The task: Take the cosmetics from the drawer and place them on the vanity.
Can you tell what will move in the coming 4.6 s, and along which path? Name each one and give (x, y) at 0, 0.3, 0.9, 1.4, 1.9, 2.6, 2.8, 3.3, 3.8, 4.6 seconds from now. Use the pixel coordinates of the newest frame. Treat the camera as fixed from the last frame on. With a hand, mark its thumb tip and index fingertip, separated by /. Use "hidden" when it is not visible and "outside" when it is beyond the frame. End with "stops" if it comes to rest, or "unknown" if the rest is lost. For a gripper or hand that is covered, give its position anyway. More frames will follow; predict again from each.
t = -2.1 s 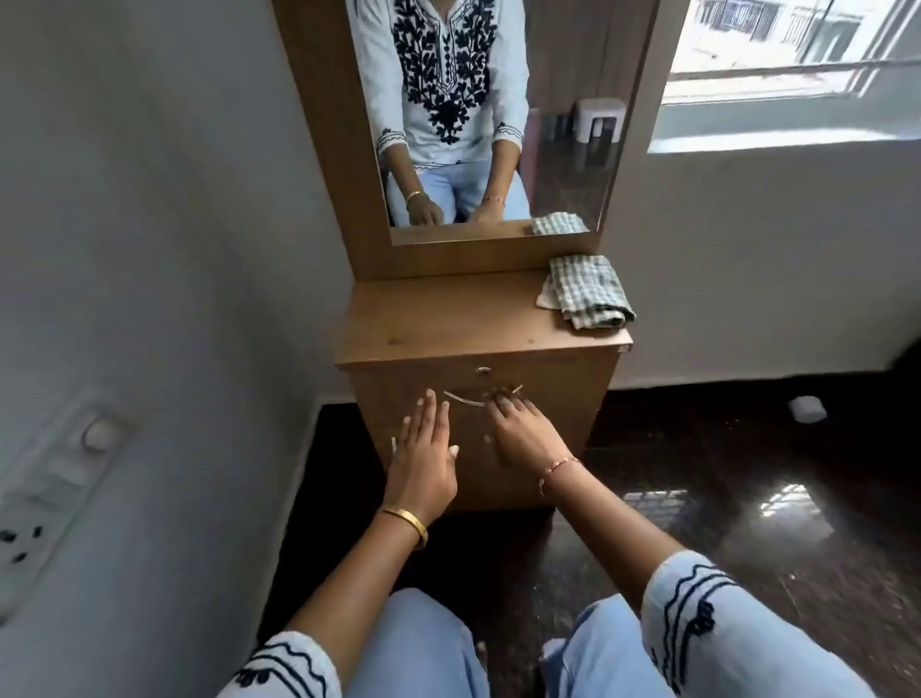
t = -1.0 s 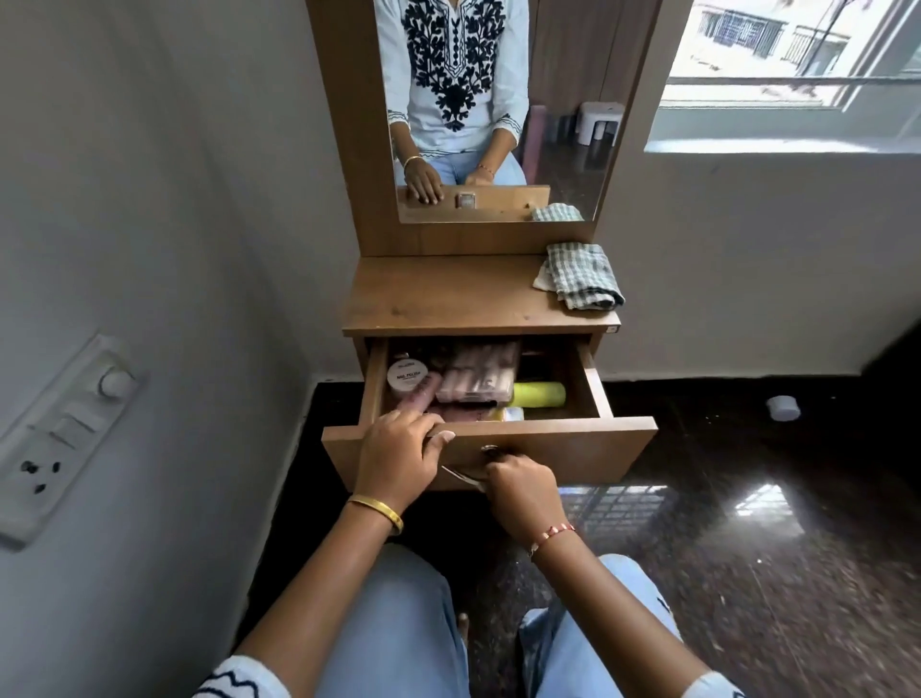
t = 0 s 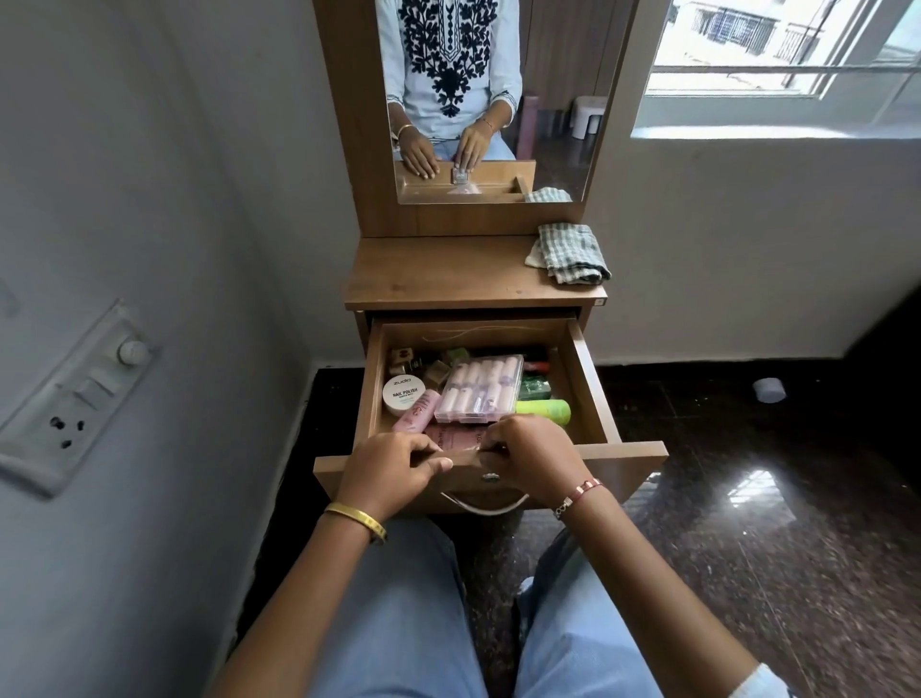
clear case of pink lipsticks: (479, 390) (479, 390) (479, 382) (486, 354) (458, 357) (452, 363) (451, 361) (404, 290) (389, 251) (389, 253)
lime green cylindrical bottle: (543, 412) (543, 412) (543, 412) (543, 412) (543, 412) (528, 407) (522, 383) (480, 276) (442, 216) (435, 221)
left hand: (450, 456)/(440, 445) (450, 448)/(444, 462) (437, 382)/(446, 389) (434, 359)/(444, 380) (431, 361)/(437, 376) (424, 362)/(429, 380) (423, 360)/(430, 377) (378, 296)/(387, 313) (371, 249)/(372, 257) (359, 266)/(360, 274)
right hand: (477, 448)/(482, 443) (485, 426)/(503, 436) (488, 384)/(509, 396) (511, 361)/(511, 369) (543, 372)/(529, 367) (540, 418)/(538, 396) (517, 409)/(532, 398) (473, 302)/(484, 285) (436, 240)/(448, 227) (445, 235)/(455, 223)

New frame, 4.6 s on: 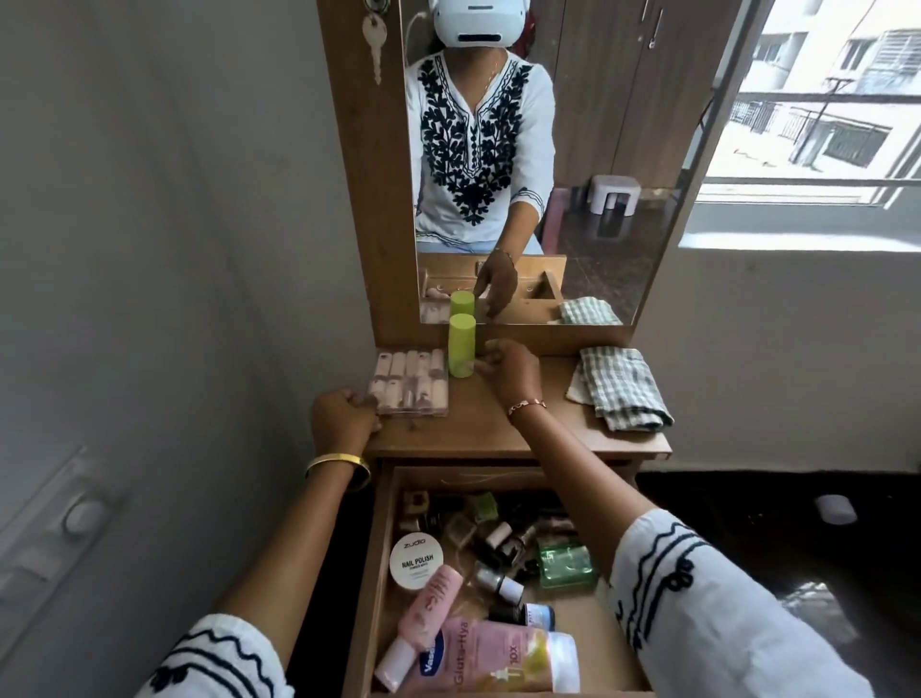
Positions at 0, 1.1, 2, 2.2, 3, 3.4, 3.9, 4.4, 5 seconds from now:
large pink Vaseline tube: (489, 656) (489, 656) (499, 650) (499, 642) (560, 427) (531, 393) (516, 401) stops
slim pink tube: (420, 625) hidden (443, 573) (432, 566) (436, 473) (462, 440) (470, 435) (488, 419) (558, 357)
left hand: (372, 400)/(372, 412) (447, 580)/(444, 590) (446, 573)/(437, 586) (447, 575)/(440, 582) (431, 440)/(436, 456) (455, 409)/(457, 424) (465, 409)/(466, 419) (487, 388)/(481, 392) (494, 375)/(490, 369)
right hand: (474, 366)/(485, 349) (517, 590)/(529, 590) (529, 674)/(530, 632) (527, 654)/(527, 616) (607, 445)/(618, 449) (539, 401)/(563, 406) (520, 412)/(539, 422) (499, 407)/(501, 409) (559, 361)/(573, 387)

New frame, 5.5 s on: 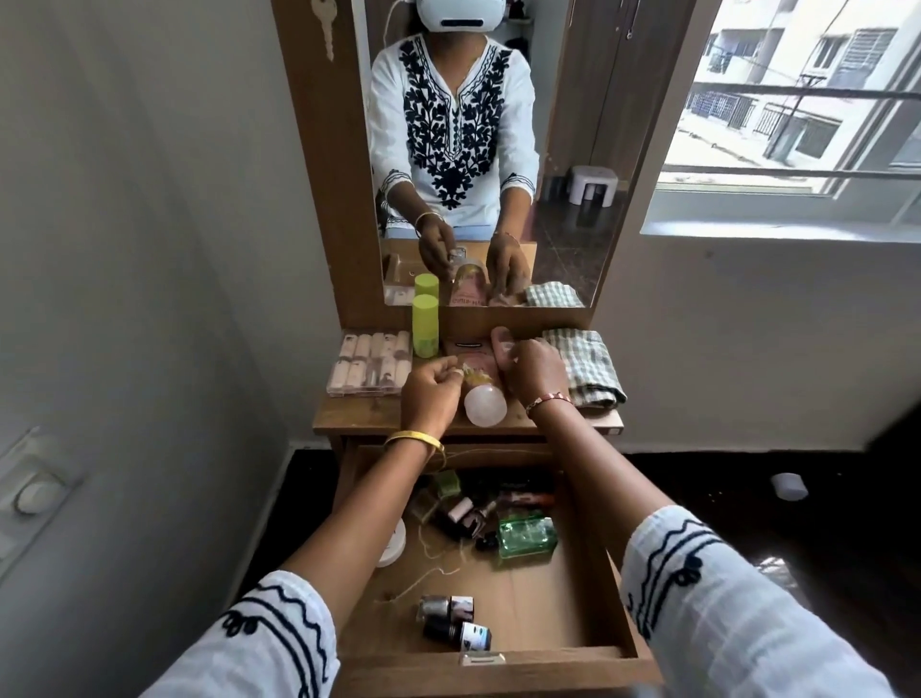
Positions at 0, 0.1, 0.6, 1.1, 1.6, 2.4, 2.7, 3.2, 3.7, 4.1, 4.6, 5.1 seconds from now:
green glass bottle with black cap: (525, 537) (525, 537) (525, 537) (513, 555) (495, 545) (418, 528) (416, 534) (390, 477) (362, 357) (379, 330) stops
small clear bottle with dark cap: (446, 607) (446, 607) (446, 607) (446, 607) (446, 607) (446, 607) (432, 660) (440, 526) (424, 354) (434, 345) stops
left hand: (456, 367)/(456, 358) (453, 369)/(454, 360) (437, 481)/(449, 473) (432, 532)/(446, 526) (484, 540)/(477, 546) (417, 513)/(390, 510) (415, 518)/(383, 512) (382, 465)/(376, 470) (365, 348)/(357, 348) (381, 326)/(371, 314) (383, 316)/(370, 307) (370, 319)/(352, 307)
right hand: (511, 340)/(509, 353) (514, 342)/(513, 356) (514, 515)/(512, 509) (536, 556)/(526, 527) (481, 565)/(496, 523) (444, 609)/(459, 601) (447, 621)/(452, 595) (449, 493)/(450, 474) (441, 345)/(429, 341) (445, 337)/(437, 331) (437, 332)/(437, 317) (438, 341)/(438, 329)

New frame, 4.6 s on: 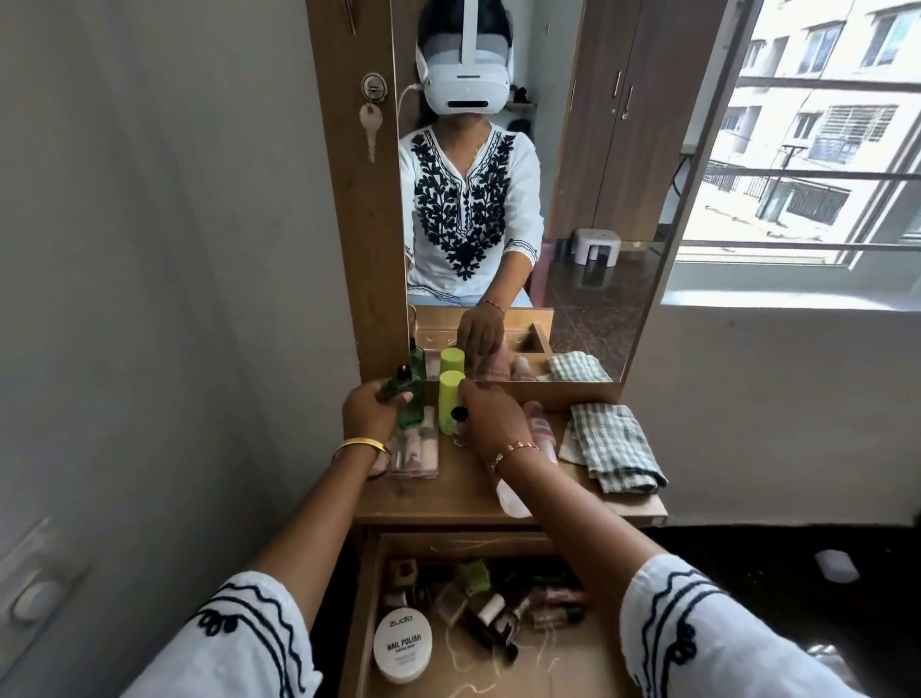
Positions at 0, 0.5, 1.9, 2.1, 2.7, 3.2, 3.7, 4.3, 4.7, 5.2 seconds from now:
small dark bottle with white label: hidden hidden outside (488, 696) (449, 661) (451, 662) (442, 657) (443, 648) stops
small beige bottle with black cap: hidden hidden (497, 660) hidden hidden hidden hidden hidden hidden (471, 620)
left hand: (410, 394)/(396, 383) (398, 399)/(379, 385) (425, 633)/(437, 630) (454, 637)/(461, 645) (441, 627)/(431, 611) (441, 626)/(429, 609) (432, 622)/(421, 605) (436, 618)/(423, 606) (435, 618)/(426, 608) (430, 614)/(418, 600)
right hand: (466, 411)/(466, 395) (468, 421)/(467, 408) outside (476, 686)/(482, 673) (522, 635)/(518, 636) (515, 637)/(509, 628) (470, 622)/(474, 599) (509, 616)/(494, 619) (486, 624)/(484, 614) (474, 613)/(485, 603)

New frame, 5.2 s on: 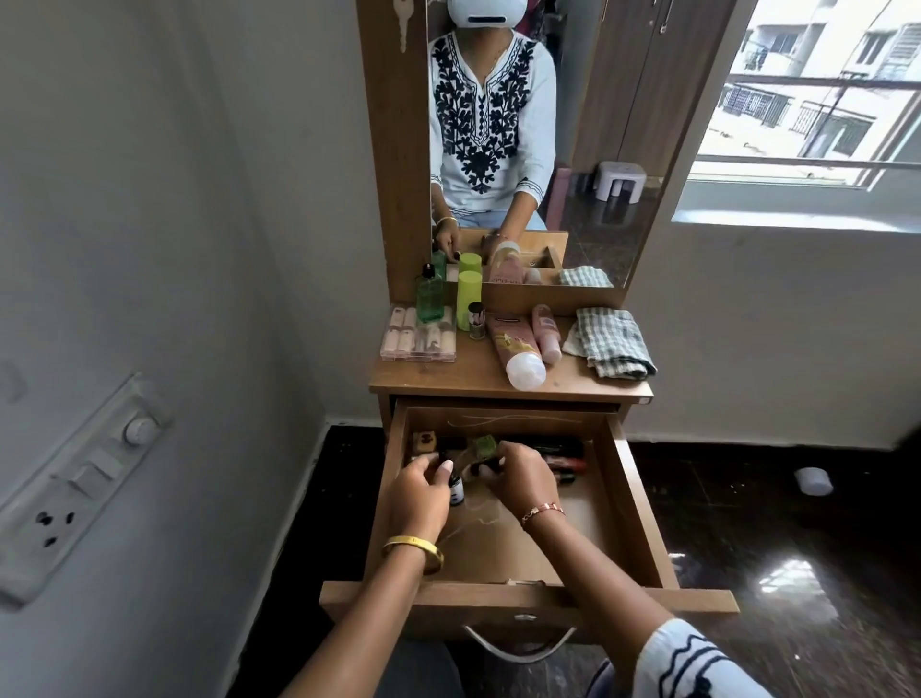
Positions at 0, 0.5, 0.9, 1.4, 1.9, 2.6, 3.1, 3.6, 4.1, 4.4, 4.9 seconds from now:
small dark bottle with white label: (455, 486) (449, 356) (469, 333) stops
small beige bottle with black cap: (481, 469) (494, 360) (491, 334) stops
left hand: (448, 459)/(437, 453) (444, 336)/(435, 329) (467, 311)/(458, 308) (470, 325)/(465, 312) (454, 326)/(451, 317) (420, 294)/(419, 286) (429, 293)/(425, 281) (430, 295)/(427, 289) (434, 297)/(426, 286) (423, 312)/(408, 304) (394, 434)/(399, 423)
right hand: (483, 463)/(492, 458) (506, 343)/(506, 335) (500, 313)/(497, 306) (491, 317)/(489, 318) (514, 330)/(493, 319) (477, 261)/(480, 259) (438, 252)/(429, 250) (434, 261)/(425, 264) (451, 251)/(431, 243) (459, 299)/(447, 292) (437, 487)/(451, 484)

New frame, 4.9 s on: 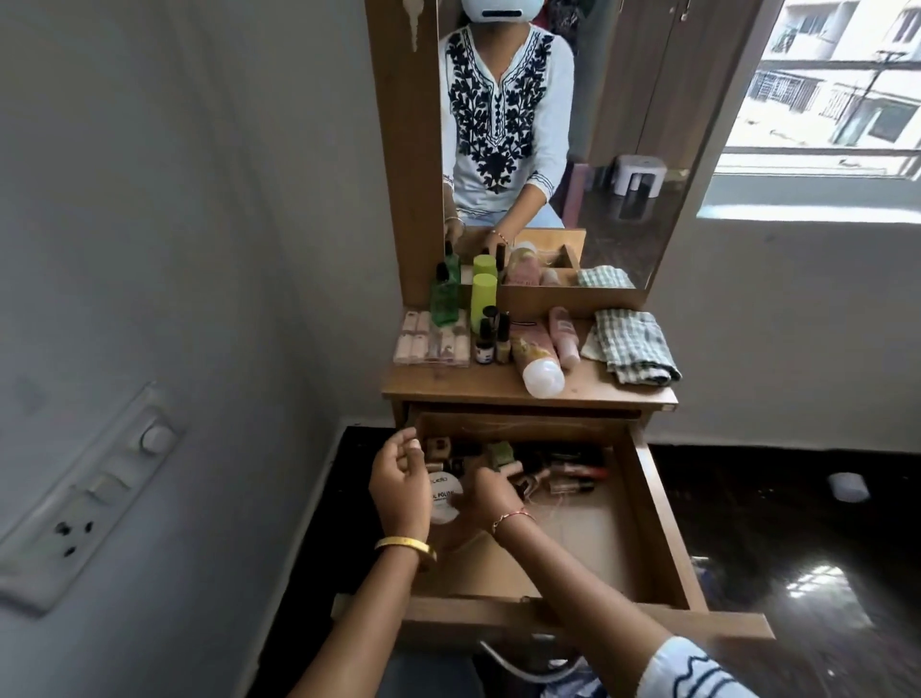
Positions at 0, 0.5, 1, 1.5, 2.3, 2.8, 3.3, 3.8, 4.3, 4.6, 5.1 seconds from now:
round white nail polish remover jar: (443, 496) (445, 525) (485, 476) (468, 474) (414, 360) (428, 330) (427, 332) (424, 328) (425, 337) stops
mauve nail polish with black cap: (531, 482) (531, 482) hidden hidden (477, 370) (456, 307) (458, 313) (458, 323) stops
left hand: (408, 442)/(413, 431) (416, 444)/(421, 432) (472, 466)/(470, 460) (463, 463)/(455, 462) (402, 359)/(398, 367) (423, 328)/(413, 326) (417, 326)/(403, 331) (411, 339)/(417, 334) (425, 452)/(438, 447) (435, 484)/(448, 480) (447, 492)/(459, 489)
right hand: (452, 496)/(466, 492) (442, 518)/(455, 507) (498, 470)/(503, 471) (542, 541)/(533, 515) (472, 366)/(481, 347) (456, 302)/(456, 284) (459, 299)/(462, 291) (459, 303)/(457, 291) (453, 558)/(452, 549) (463, 577)/(472, 568) (457, 569)/(464, 560)

